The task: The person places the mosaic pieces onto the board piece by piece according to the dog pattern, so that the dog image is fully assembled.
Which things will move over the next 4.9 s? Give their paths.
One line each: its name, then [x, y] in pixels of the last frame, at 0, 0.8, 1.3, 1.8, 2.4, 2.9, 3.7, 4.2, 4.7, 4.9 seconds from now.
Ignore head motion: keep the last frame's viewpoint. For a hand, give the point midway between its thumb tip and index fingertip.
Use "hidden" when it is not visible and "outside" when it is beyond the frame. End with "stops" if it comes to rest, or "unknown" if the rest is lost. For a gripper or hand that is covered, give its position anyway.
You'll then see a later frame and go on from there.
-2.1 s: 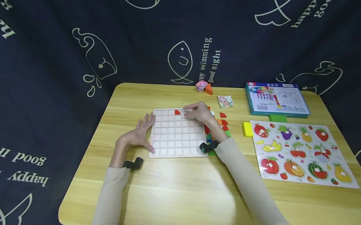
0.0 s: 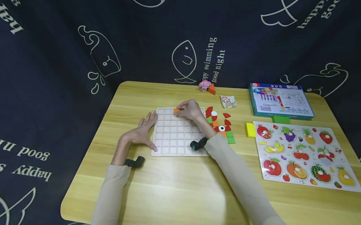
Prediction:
red quarter-circle tile: [227, 116] [227, 116] [226, 115] [223, 113] [169, 111] stops
right hand: [180, 111] [192, 108] [228, 115] [225, 113] [173, 111] [171, 111] [225, 126] stops

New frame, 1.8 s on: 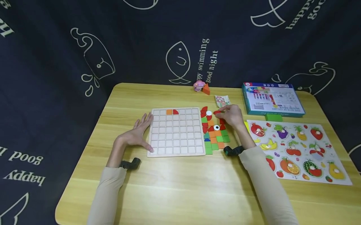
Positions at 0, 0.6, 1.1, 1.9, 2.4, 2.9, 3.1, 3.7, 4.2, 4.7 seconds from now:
red quarter-circle tile: [217, 112] [165, 112] stops
round white eye tile: [217, 128] [217, 128] [217, 128] [217, 127] [216, 123] [216, 124] [216, 123] [184, 118] [177, 117] [176, 117]
right hand: [219, 112] [168, 112] [166, 112] [219, 125] [218, 123] [218, 123] [218, 123] [187, 119] [181, 116] [180, 117]

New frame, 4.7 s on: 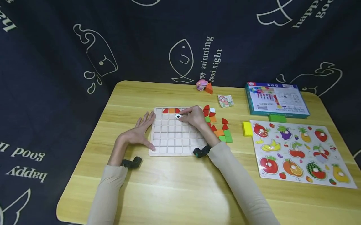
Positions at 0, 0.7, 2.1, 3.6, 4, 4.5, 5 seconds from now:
red triangle tile: [206, 113] [206, 113] [210, 117] [178, 114] [172, 117] stops
right hand: [182, 116] [223, 118] [214, 116] [180, 115] [175, 117] [175, 117] [216, 110]

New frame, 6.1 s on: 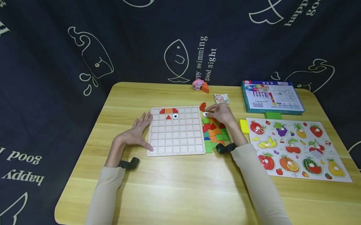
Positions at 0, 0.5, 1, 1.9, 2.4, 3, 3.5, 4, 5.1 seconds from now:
round white eye tile: [205, 114] [206, 115] [193, 114] [162, 117] stops
red quarter-circle tile: [212, 113] [212, 113] [212, 113] [212, 113] [212, 113] [212, 114] [211, 114] [208, 112] [159, 116]
right hand: [209, 112] [209, 115] [195, 114] [163, 117] [168, 115] [217, 114] [215, 113] [210, 113] [160, 117]

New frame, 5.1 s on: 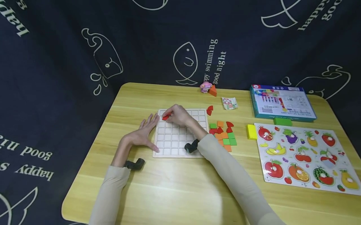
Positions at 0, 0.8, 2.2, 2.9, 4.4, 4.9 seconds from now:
green square tile: [213, 126] [213, 126] [213, 123] [163, 124] stops
red quarter-circle tile: [214, 131] [214, 131] [214, 131] [214, 131] [214, 126] [212, 124]
right hand: [167, 118] [165, 118] [215, 124] [165, 126] [218, 126] [215, 125]

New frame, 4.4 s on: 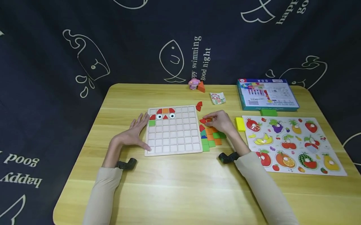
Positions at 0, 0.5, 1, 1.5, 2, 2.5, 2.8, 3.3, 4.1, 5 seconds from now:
red quarter-circle tile: [203, 121] [201, 119] [153, 127] stops
right hand: [207, 122] [204, 120] [157, 129] [154, 130] [152, 130] [153, 127] [186, 119] [214, 129] [209, 124] [204, 103]

